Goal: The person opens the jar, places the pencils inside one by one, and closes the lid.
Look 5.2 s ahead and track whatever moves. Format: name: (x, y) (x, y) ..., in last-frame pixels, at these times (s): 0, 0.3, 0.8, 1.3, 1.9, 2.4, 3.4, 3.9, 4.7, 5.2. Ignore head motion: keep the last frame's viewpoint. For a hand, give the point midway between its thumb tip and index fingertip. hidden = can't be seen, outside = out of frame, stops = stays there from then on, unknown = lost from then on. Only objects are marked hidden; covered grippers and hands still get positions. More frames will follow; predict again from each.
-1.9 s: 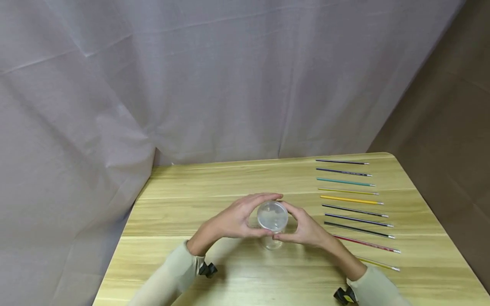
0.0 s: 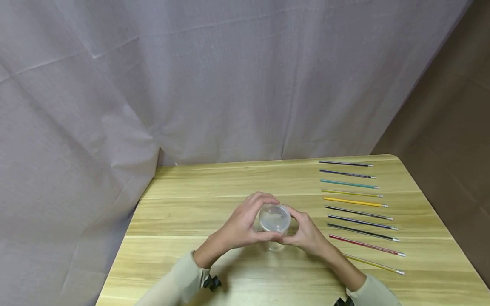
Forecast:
round translucent plastic lid: (275, 218) (276, 218) (275, 218) (275, 217) (276, 218) (276, 218) (238, 191) (227, 210) (228, 221) (228, 221)
left hand: (288, 219) (289, 216) (287, 217) (284, 215) (289, 216) (288, 218) (249, 190) (238, 205) (238, 216) (240, 214)

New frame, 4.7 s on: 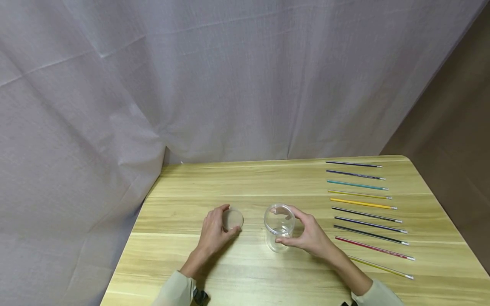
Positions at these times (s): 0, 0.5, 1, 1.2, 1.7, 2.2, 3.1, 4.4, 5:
mustard yellow pencil: (372, 264) (372, 264) (372, 264) (372, 264) (372, 264) (359, 259) (352, 253) (357, 212) (342, 192)
left hand: (242, 216) (245, 214) (264, 204) (274, 213) (283, 220) (287, 223) stops
right hand: (282, 224) (283, 224) (286, 219) (294, 219) (344, 238) (354, 255) (352, 248) (366, 209) (363, 193)

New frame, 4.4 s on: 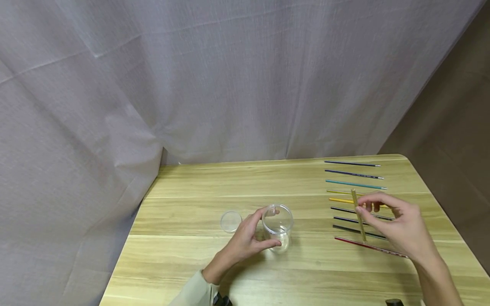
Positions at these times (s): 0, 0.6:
mustard yellow pencil: (359, 216) (348, 200)
right hand: (365, 209) (363, 194)

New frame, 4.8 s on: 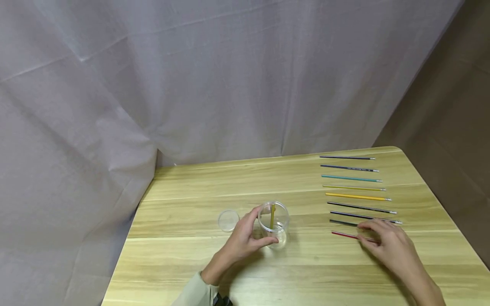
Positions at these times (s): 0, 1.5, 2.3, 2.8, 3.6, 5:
red pencil: (368, 241) (368, 240) (361, 221) (353, 219) (337, 205) (285, 204)
right hand: (365, 232) (366, 237) (367, 221) (357, 215) (345, 206) (293, 204)

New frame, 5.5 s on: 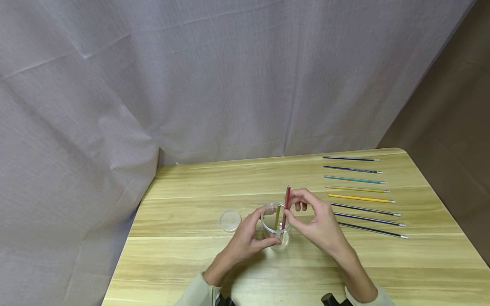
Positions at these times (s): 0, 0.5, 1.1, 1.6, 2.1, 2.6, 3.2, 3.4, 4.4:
red pencil: (286, 208) (280, 219) stops
right hand: (292, 206) (291, 204) (289, 204) (292, 206) (290, 208) (302, 204) (354, 217) (359, 222) (365, 225)

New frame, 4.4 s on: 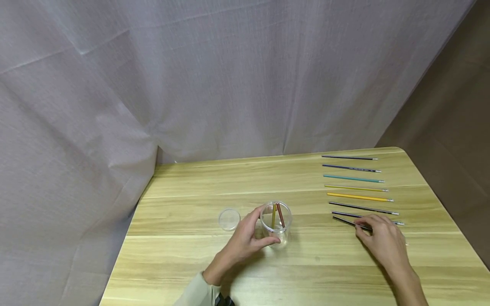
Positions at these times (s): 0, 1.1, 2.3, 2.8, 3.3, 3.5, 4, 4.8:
black pencil: (366, 229) (358, 210) (332, 194) (309, 196) (293, 200) (290, 201) (283, 201) (274, 214)
right hand: (363, 224) (366, 212) (347, 194) (323, 195) (305, 198) (301, 198) (293, 191) (286, 202)

